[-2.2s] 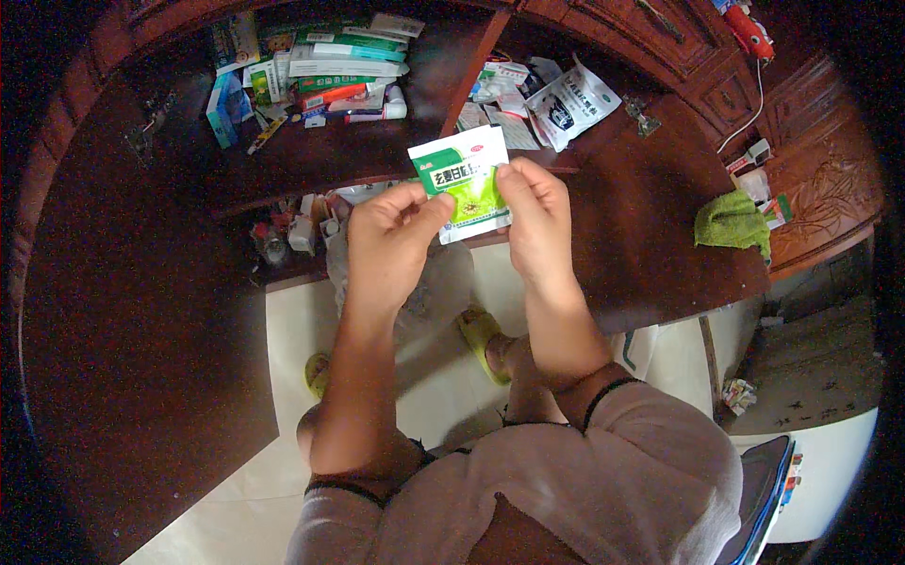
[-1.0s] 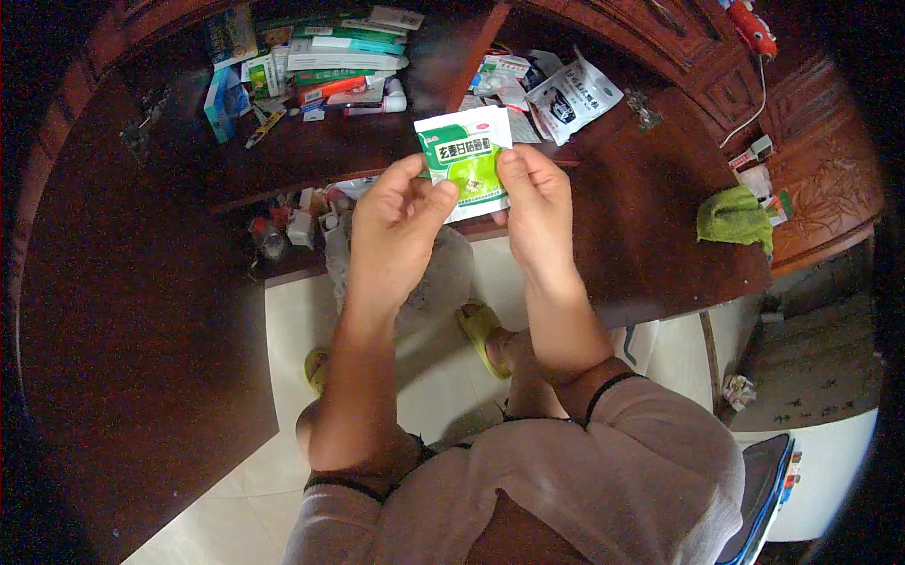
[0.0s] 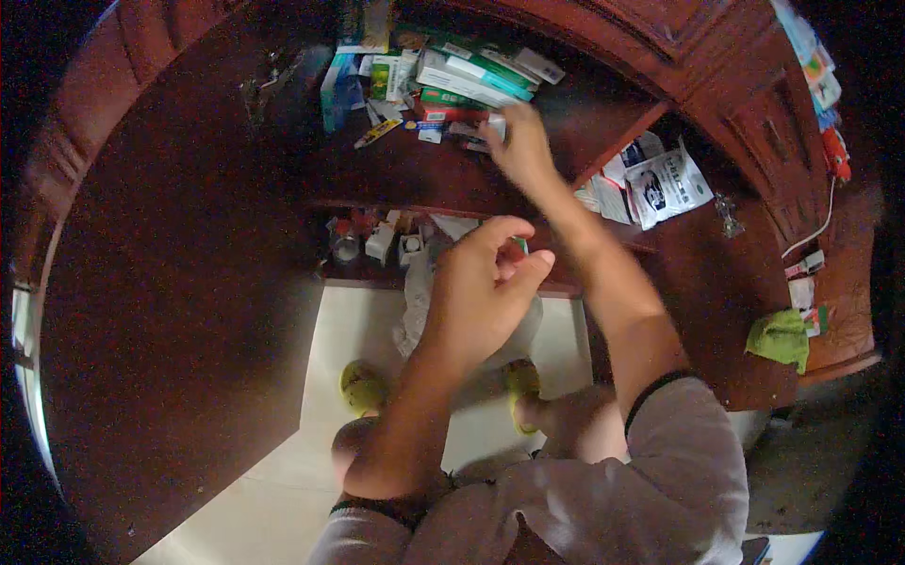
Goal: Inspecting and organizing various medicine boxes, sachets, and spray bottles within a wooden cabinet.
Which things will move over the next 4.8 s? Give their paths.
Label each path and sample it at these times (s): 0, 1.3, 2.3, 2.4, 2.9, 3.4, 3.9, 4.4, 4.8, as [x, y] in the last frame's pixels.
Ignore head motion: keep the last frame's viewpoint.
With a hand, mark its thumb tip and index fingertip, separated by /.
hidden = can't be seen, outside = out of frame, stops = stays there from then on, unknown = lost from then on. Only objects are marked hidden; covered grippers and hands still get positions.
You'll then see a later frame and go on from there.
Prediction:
green and white patch box with baby picture: hidden [496, 202] [530, 203] [530, 202] [536, 200] [543, 197] [553, 195] [566, 219] [575, 223]
left hand: [536, 262]/[526, 241] [432, 262]/[433, 220] [425, 240]/[430, 198] [427, 241]/[432, 201] [431, 233]/[436, 194] [440, 239]/[442, 195] [444, 245]/[444, 196] [451, 249]/[459, 212] [454, 253]/[461, 213]
right hand: [483, 128]/[492, 116] [580, 267]/[616, 234] [602, 227]/[616, 202] [603, 224]/[615, 200] [611, 217]/[615, 196] [614, 221]/[623, 199] [623, 225]/[630, 196] [644, 242]/[649, 206] [656, 245]/[653, 209]

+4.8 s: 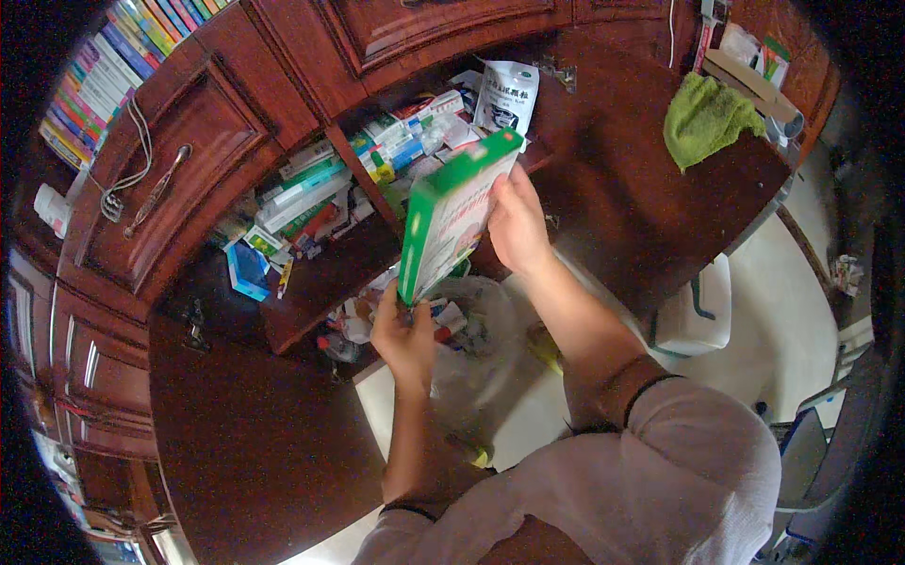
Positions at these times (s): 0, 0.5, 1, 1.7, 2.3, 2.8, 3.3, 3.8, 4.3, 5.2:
green and white patch box with baby picture: [455, 215] [486, 220] [492, 229] [505, 226] [507, 223] [508, 223] [397, 231] [402, 208] [458, 268] [417, 373]
left hand: [423, 301]/[402, 278] [492, 310]/[481, 295] [504, 316]/[493, 301] [497, 313]/[480, 292] [501, 313]/[486, 298] [504, 310]/[483, 292] [401, 287]/[406, 272] [380, 290]/[380, 279] [304, 316]/[302, 308] [272, 318]/[264, 310]
right hand: [503, 170]/[484, 153] [474, 195]/[433, 214] [479, 192]/[420, 230] [483, 186]/[430, 213] [485, 184]/[431, 210] [489, 183]/[435, 210] [452, 193]/[432, 196] [450, 192]/[440, 187] [458, 238]/[473, 232] [445, 298]/[447, 296]

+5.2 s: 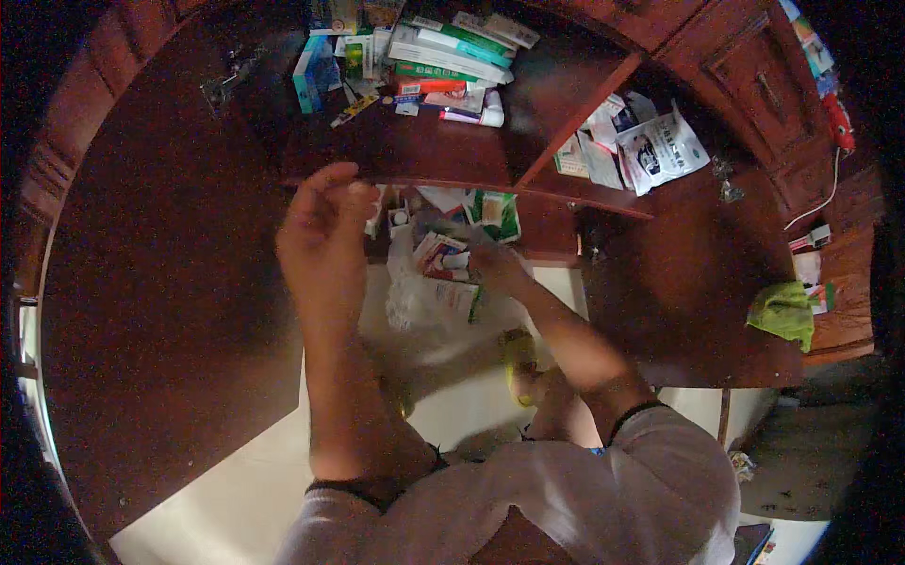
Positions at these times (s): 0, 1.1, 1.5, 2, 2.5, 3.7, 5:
yellow and white medicine box with blue stripe: hidden [500, 214] [500, 183] [500, 163] [513, 155] [520, 158] [491, 164]
left hand: [365, 188]/[355, 170] [446, 213]/[429, 176] [443, 225]/[394, 158] [434, 215]/[405, 154] [442, 195]/[425, 150] [452, 200]/[434, 152] [494, 219]/[428, 136]
right hand: [472, 256]/[472, 254] [564, 252]/[566, 230] [592, 236]/[599, 185] [591, 196]/[582, 159] [594, 190]/[586, 157] [596, 190]/[591, 154] [551, 191]/[514, 189]

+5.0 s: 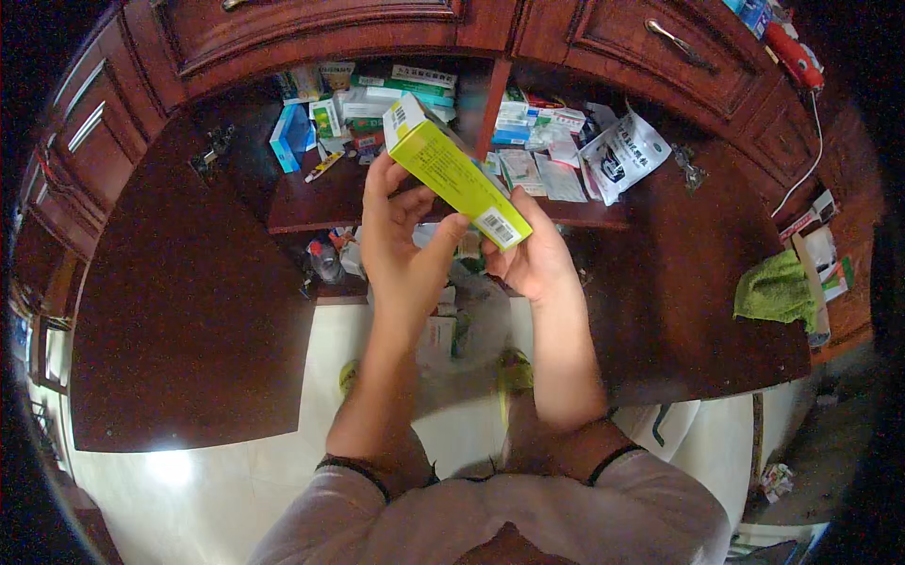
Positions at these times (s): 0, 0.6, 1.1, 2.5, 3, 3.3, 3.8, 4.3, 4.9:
yellow and white medicine box with blue stripe: [454, 172] [464, 191] [474, 192] [568, 206] [568, 203] [551, 201] [662, 122] outside hidden
left hand: [460, 218]/[391, 154] [443, 209]/[389, 161] [418, 200]/[422, 178] [533, 275]/[500, 179] [538, 277]/[494, 177] [529, 276]/[488, 177] [482, 247]/[429, 160] [412, 239]/[354, 160] [336, 207]/[290, 166]
right hand: [519, 189]/[486, 195] [555, 185]/[526, 168] [531, 204]/[531, 157] [584, 228]/[597, 189] [582, 225]/[595, 187] [567, 225]/[581, 187] [670, 172]/[721, 164] unknown

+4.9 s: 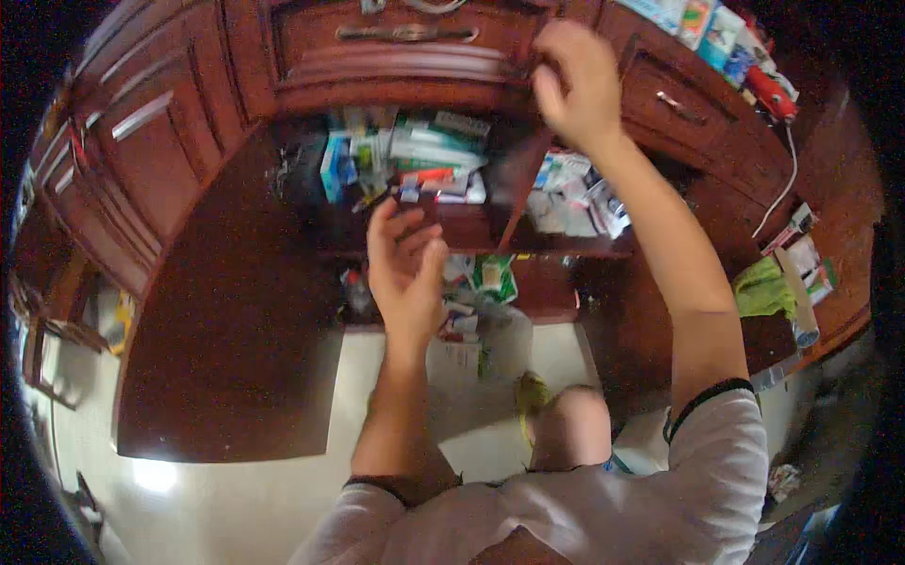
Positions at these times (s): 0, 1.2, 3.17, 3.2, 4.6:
blue and white medicine box with cartoon sunflower: hidden [437, 183] [566, 256] [564, 258] [559, 251]
left hand: [437, 240]/[394, 203] [381, 240]/[374, 237] [543, 288]/[518, 244] [541, 287]/[517, 244] [548, 300]/[539, 259]
right hand: [541, 75]/[540, 50] [465, 202]/[460, 182] [608, 258]/[604, 233] [607, 257]/[600, 236] [566, 270]/[565, 241]

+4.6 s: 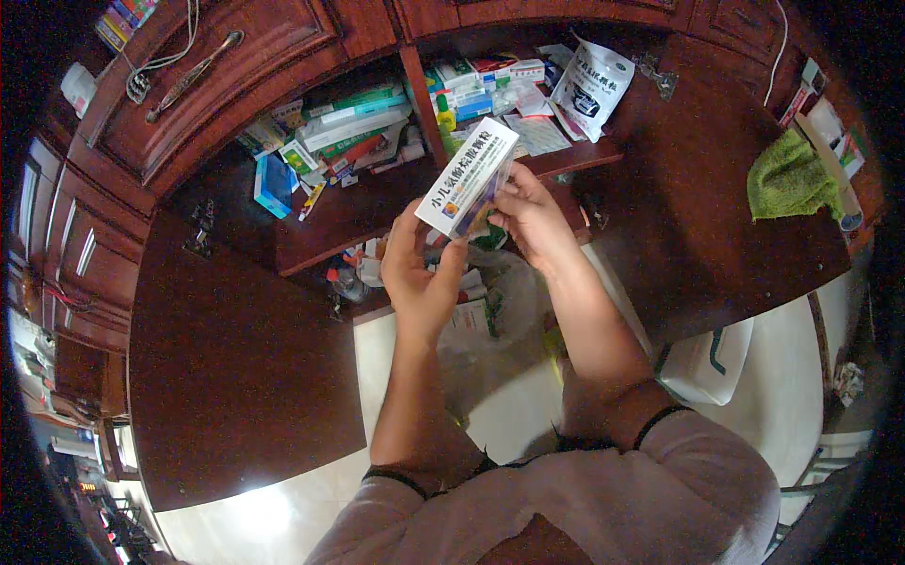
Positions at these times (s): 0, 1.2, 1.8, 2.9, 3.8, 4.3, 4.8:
blue and white medicine box with cartoon sunflower: [468, 179] [431, 223] [432, 227] [410, 228] [427, 221] [427, 222] [433, 218]
left hand: [458, 242]/[429, 201] [369, 224]/[421, 201] [362, 221]/[407, 199] [338, 237]/[390, 193] [353, 241]/[416, 191] [364, 238]/[423, 198] [372, 232]/[434, 195]
right hand: [494, 197]/[489, 163] [449, 249]/[453, 193] [450, 246]/[458, 204] [446, 263]/[440, 245] [455, 240]/[454, 194] [453, 234]/[469, 168] [457, 233]/[473, 168]

